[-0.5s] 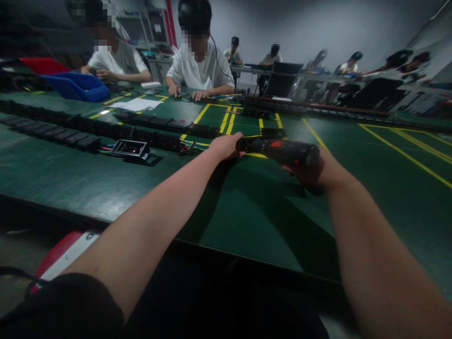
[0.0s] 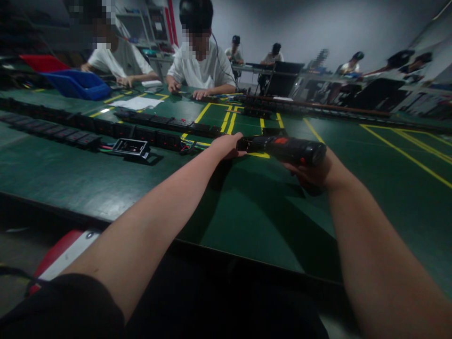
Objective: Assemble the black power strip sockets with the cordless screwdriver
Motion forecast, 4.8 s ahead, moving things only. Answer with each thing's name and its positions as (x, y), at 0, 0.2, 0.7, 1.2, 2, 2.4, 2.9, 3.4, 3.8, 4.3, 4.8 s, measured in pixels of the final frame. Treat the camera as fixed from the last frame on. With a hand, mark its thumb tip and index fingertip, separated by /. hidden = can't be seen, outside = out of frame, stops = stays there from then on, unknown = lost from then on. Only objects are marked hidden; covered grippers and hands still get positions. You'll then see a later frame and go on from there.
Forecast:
black and orange cordless screwdriver: (294, 153) (291, 153) (299, 145) stops
right hand: (281, 163)/(278, 153) (280, 164)/(278, 157) (279, 157)/(280, 151) (275, 156)/(276, 155) (276, 149)/(273, 149) (274, 149)/(272, 150) (281, 147)/(281, 146) (276, 151)/(277, 149) stops

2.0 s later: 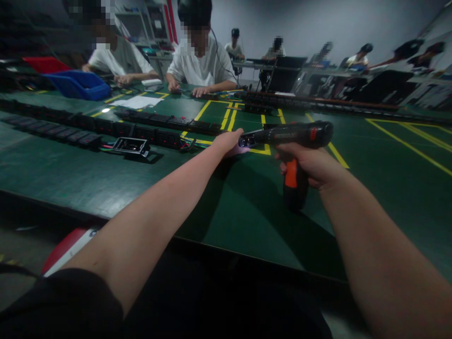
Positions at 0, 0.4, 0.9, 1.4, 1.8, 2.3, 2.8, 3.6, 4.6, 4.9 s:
right hand: (277, 145)/(273, 145) (275, 145)/(272, 146) (281, 142)/(282, 141) (276, 147)/(277, 145) (275, 147)/(277, 143) (275, 146)/(278, 144) (275, 147)/(278, 146) stops

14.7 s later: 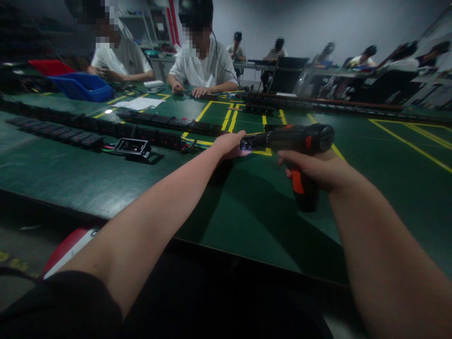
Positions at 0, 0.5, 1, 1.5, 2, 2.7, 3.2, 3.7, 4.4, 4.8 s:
black and orange cordless screwdriver: (300, 142) (301, 142) (302, 142) (300, 141) (304, 138) (333, 119) (326, 123) (326, 127) (318, 132) (316, 138)
black wired socket module: (246, 144) (247, 144) (247, 144) (246, 143) (246, 143) (250, 136) (250, 137) (249, 138) (250, 143) (250, 144)
left hand: (249, 153)/(244, 138) (248, 154)/(244, 138) (249, 154)/(244, 138) (248, 153)/(244, 139) (248, 152)/(244, 138) (242, 145)/(245, 129) (244, 147)/(245, 131) (247, 149)/(243, 134) (244, 153)/(242, 138) (242, 153)/(247, 134)
right hand: (275, 154)/(280, 157) (276, 154)/(281, 158) (276, 154)/(281, 158) (275, 154)/(276, 146) (278, 151)/(280, 138) (306, 130)/(311, 118) (301, 133)/(306, 128) (297, 143)/(308, 132) (292, 144)/(301, 136) (288, 152)/(293, 140)

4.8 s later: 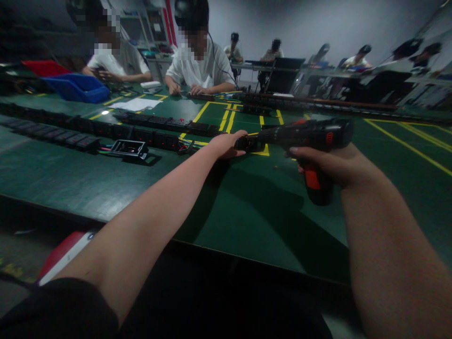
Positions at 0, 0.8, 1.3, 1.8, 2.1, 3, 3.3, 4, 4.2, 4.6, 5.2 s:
black and orange cordless screwdriver: (314, 137) (294, 143) (291, 145) (286, 147) (287, 146) (287, 144) (291, 144) (336, 126) (357, 116) (314, 147) (385, 133)
black wired socket module: (248, 144) (246, 143) (246, 145) (246, 145) (247, 145) (246, 145) (247, 145) (249, 143) (250, 145) (252, 148) (252, 160)
left hand: (241, 153)/(245, 134) (243, 154)/(243, 139) (244, 155)/(243, 139) (247, 155)/(244, 139) (248, 155)/(244, 139) (248, 155)/(243, 141) (249, 155)/(244, 142) (249, 154)/(244, 141) (248, 157)/(244, 144) (247, 159)/(246, 144) (246, 171)/(248, 150)
right hand: (287, 151)/(291, 139) (275, 156)/(278, 146) (273, 156)/(274, 148) (270, 160)/(269, 148) (271, 160)/(270, 148) (272, 158)/(272, 142) (275, 158)/(276, 145) (306, 144)/(310, 131) (324, 134)/(334, 119) (305, 153)/(311, 132) (356, 139)/(361, 132)

